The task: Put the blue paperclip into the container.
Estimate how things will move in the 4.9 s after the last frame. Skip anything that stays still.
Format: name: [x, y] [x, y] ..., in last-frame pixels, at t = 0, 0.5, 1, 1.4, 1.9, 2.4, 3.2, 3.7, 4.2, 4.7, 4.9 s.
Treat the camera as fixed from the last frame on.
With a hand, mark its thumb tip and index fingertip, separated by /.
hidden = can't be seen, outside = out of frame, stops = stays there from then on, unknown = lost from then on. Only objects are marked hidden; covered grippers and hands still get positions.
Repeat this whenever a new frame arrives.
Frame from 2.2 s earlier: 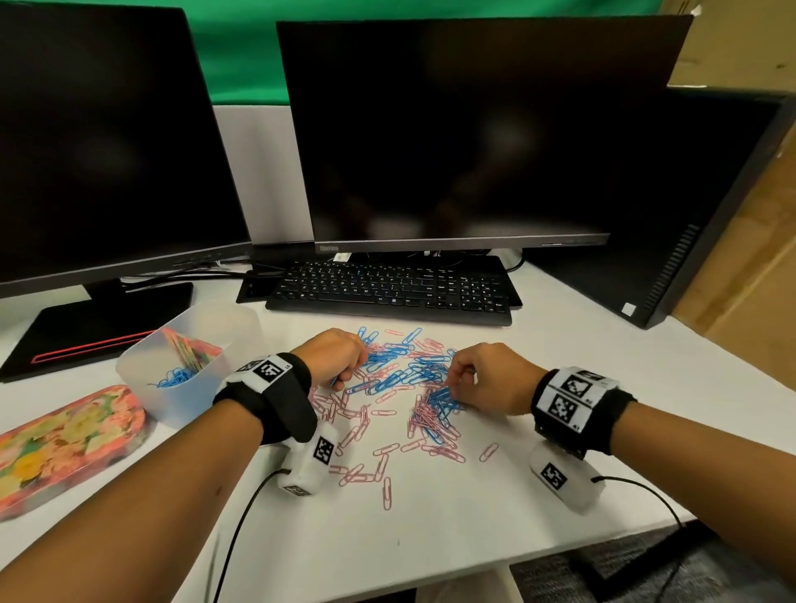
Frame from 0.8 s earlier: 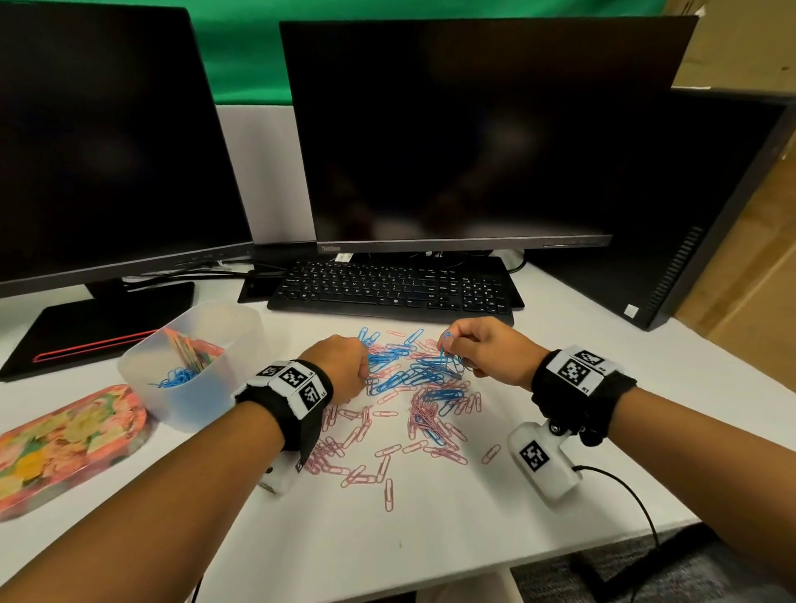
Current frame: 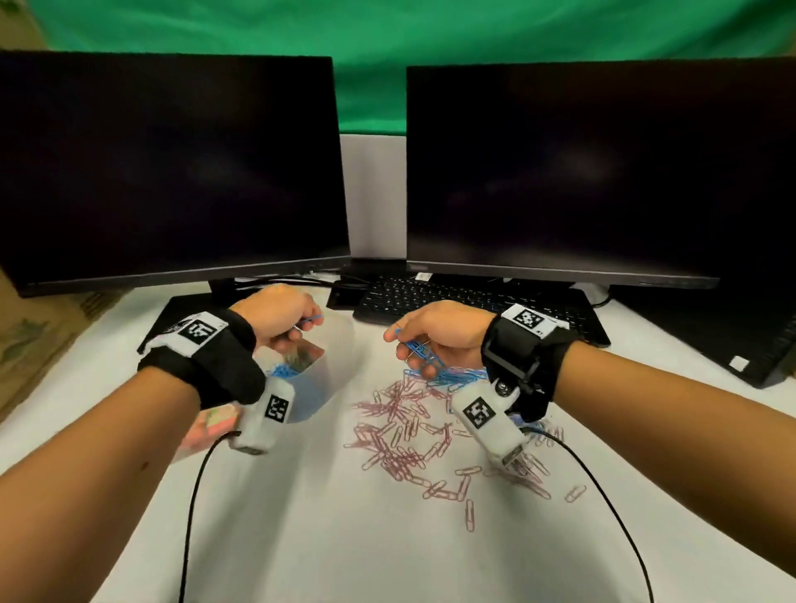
bunch of blue paperclips: [420, 352] [293, 343] hidden hidden hidden hidden hidden hidden hidden hidden hidden
blue paperclip: hidden hidden [330, 466] [330, 466] [341, 431] [352, 395] hidden hidden hidden hidden hidden
left hand: [308, 315]/[317, 324] [265, 328]/[274, 337] [339, 340]/[351, 347] [348, 449]/[330, 435] [339, 440]/[349, 433] [339, 392]/[352, 400] [276, 326]/[295, 326] [432, 390]/[441, 395] [473, 415]/[487, 423] [448, 395]/[457, 401] [455, 394]/[458, 401]
right hand: [403, 339]/[390, 343] [295, 334]/[290, 338] [426, 333]/[415, 329] [529, 398]/[518, 407] [537, 414]/[518, 414] [518, 393]/[508, 396] [320, 335]/[305, 327] [518, 396]/[503, 404] [516, 445]/[521, 448] [551, 417]/[559, 423] [529, 433]/[532, 425]

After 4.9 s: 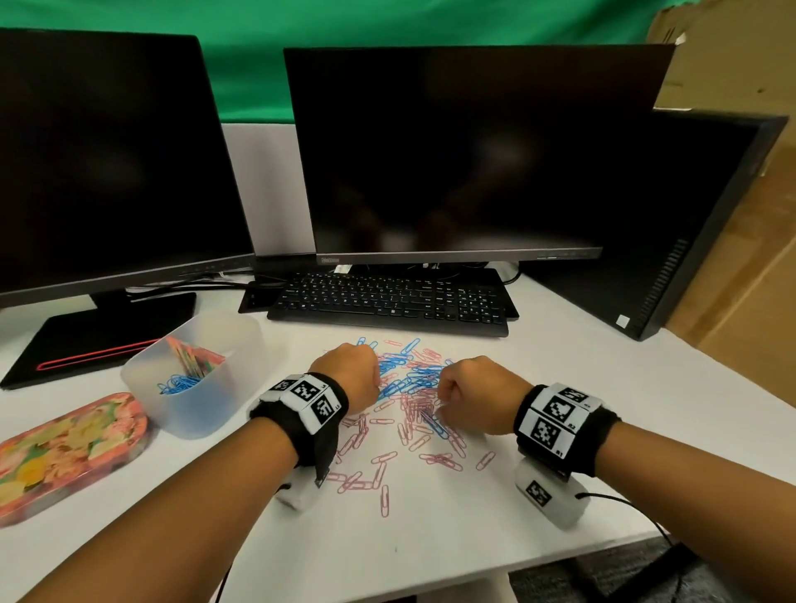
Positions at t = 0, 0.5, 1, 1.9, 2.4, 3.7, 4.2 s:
left hand: [370, 384]/[375, 391] [365, 382]/[366, 386] [358, 372]/[379, 360] [363, 373]/[372, 376] [362, 360]/[376, 368] [354, 370]/[347, 372] [356, 376]/[349, 378]
right hand: [440, 411]/[443, 403] [448, 410]/[424, 414] [457, 394]/[441, 401] [455, 383]/[431, 390] [469, 381]/[448, 379] [454, 376]/[444, 377] [454, 394]/[441, 403]

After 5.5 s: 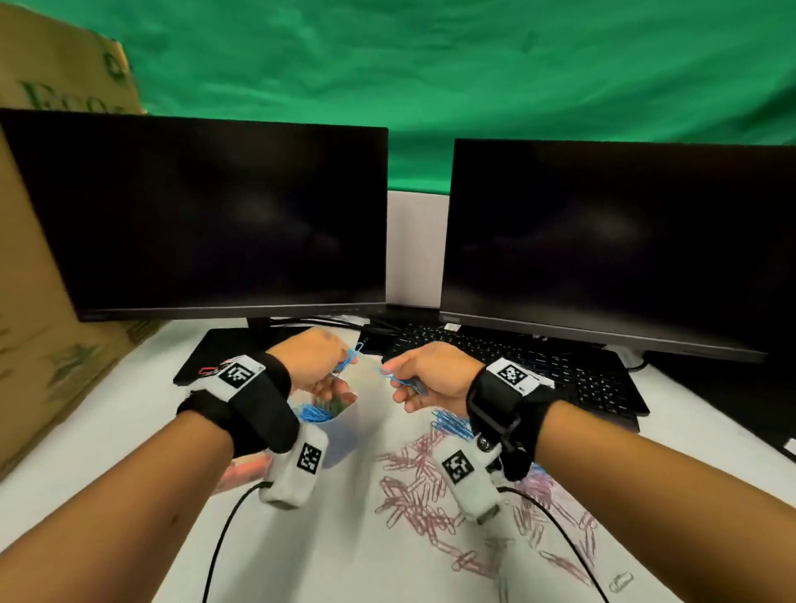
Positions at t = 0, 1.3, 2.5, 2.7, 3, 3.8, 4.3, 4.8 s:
bunch of blue paperclips: hidden hidden hidden hidden hidden [538, 442] [539, 413] [552, 428]
bunch of blue paperclips: hidden hidden hidden hidden hidden [460, 398] [442, 386] [457, 386]
left hand: [341, 358]/[350, 367] [425, 419]/[427, 414] [480, 436]/[482, 442] [479, 434]/[475, 427] [500, 448]/[498, 446] [449, 404]/[466, 404] [439, 388]/[451, 388] [459, 398]/[462, 401]
right hand: [399, 377]/[384, 376] [497, 418]/[482, 418] [535, 427]/[532, 433] [543, 425]/[527, 439] [552, 457]/[527, 462] [537, 446]/[529, 451] [545, 413]/[528, 406] [529, 402]/[535, 413]

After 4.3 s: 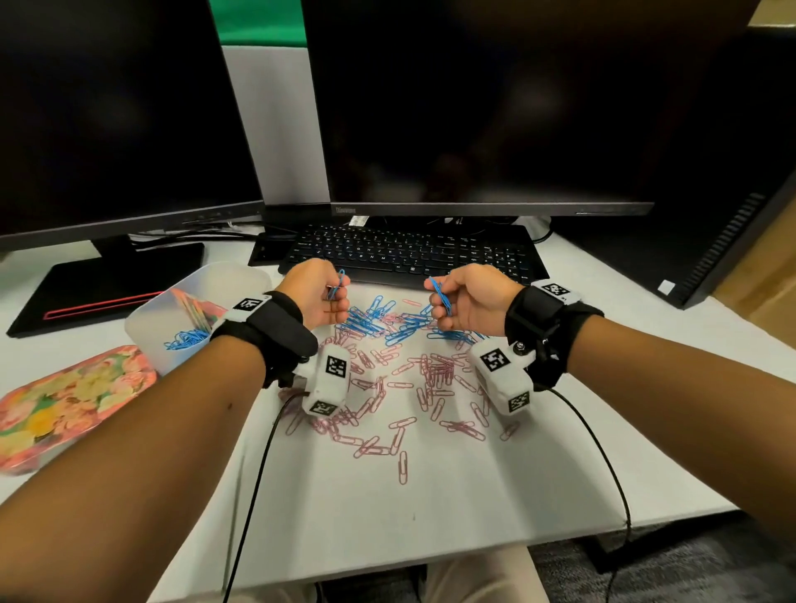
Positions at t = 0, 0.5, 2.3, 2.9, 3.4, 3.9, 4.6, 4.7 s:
bunch of blue paperclips: [440, 296] [454, 308] hidden hidden hidden hidden hidden hidden
bunch of blue paperclips: [337, 285] [359, 283] hidden hidden hidden hidden hidden hidden
bunch of blue paperclips: hidden hidden hidden hidden hidden [359, 321] [302, 296] [277, 288]
bunch of blue paperclips: hidden hidden hidden hidden hidden hidden [412, 291] [384, 279]
left hand: [335, 288]/[348, 286] [362, 295]/[366, 297] [158, 313]/[180, 302] [340, 299]/[354, 301] [360, 325]/[359, 327] [347, 322]/[357, 316] [291, 283]/[297, 291] [262, 275]/[270, 282]
right hand: [447, 294]/[429, 291] [430, 286]/[437, 296] [204, 289]/[183, 268] [430, 294]/[424, 296] [444, 333]/[455, 324] [454, 346]/[465, 339] [424, 301]/[427, 303] [396, 288]/[399, 294]

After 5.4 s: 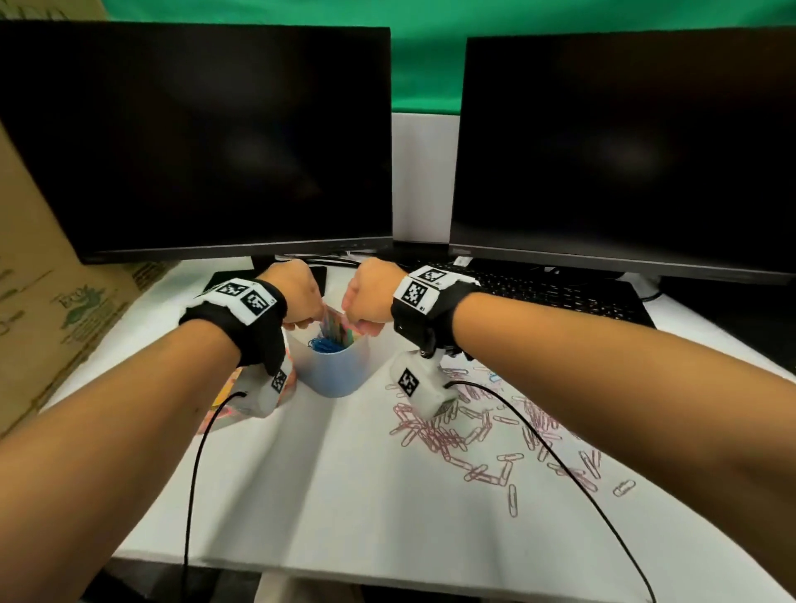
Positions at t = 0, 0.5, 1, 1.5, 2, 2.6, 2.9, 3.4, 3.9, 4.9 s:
bunch of blue paperclips: hidden hidden hidden hidden [534, 344] [521, 357] [517, 355] [509, 360] hidden hidden
bunch of blue paperclips: hidden hidden hidden hidden hidden hidden hidden [403, 304] [333, 343] hidden
left hand: [319, 313]/[316, 319] [419, 303]/[424, 313] [447, 341]/[450, 350] [447, 352]/[445, 355] [459, 333]/[475, 339] [484, 371]/[483, 372] [479, 365]/[479, 368] [395, 305]/[403, 308] [327, 335]/[342, 343] [314, 272]/[311, 279]
right hand: [355, 320]/[350, 317] [514, 321]/[509, 333] [519, 370]/[518, 362] [538, 362]/[529, 362] [545, 348]/[534, 350] [519, 366]/[526, 371] [530, 366]/[516, 369] [525, 371]/[516, 376] [528, 367]/[514, 372] [349, 301]/[333, 294]

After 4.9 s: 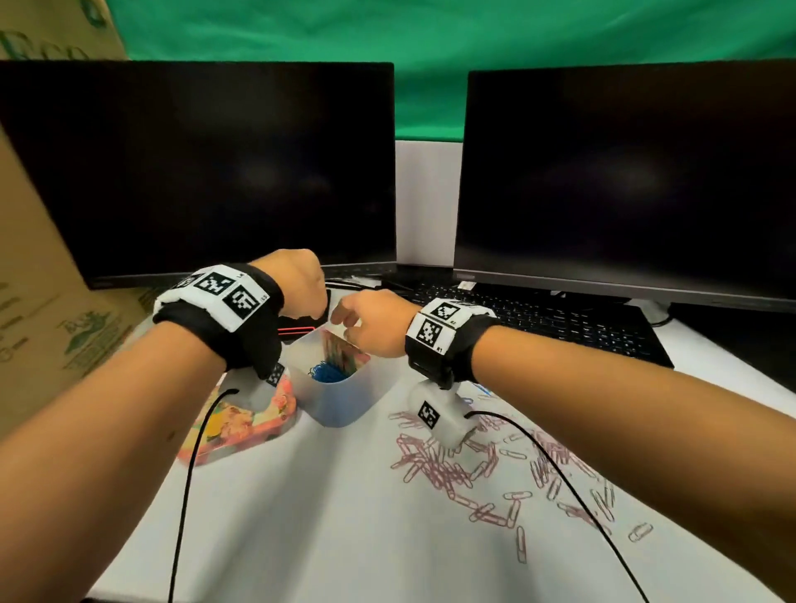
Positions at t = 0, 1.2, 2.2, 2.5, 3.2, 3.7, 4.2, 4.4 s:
blue paperclip: hidden hidden hidden hidden hidden [498, 347] [599, 352] hidden
blue paperclip: hidden hidden hidden hidden [482, 391] [474, 392] [493, 373] [511, 357]
left hand: [316, 300]/[313, 307] [447, 375]/[452, 383] [331, 342]/[348, 350] [312, 333]/[334, 342] [467, 380]/[478, 387] [463, 384]/[465, 388] [479, 366]/[490, 371] [502, 360]/[522, 364]
right hand: [351, 329]/[335, 321] [503, 369]/[498, 373] [399, 349]/[395, 349] [377, 337]/[361, 329] [496, 388]/[500, 389] [508, 354]/[507, 354] [601, 364]/[596, 351] [604, 369]/[609, 366]

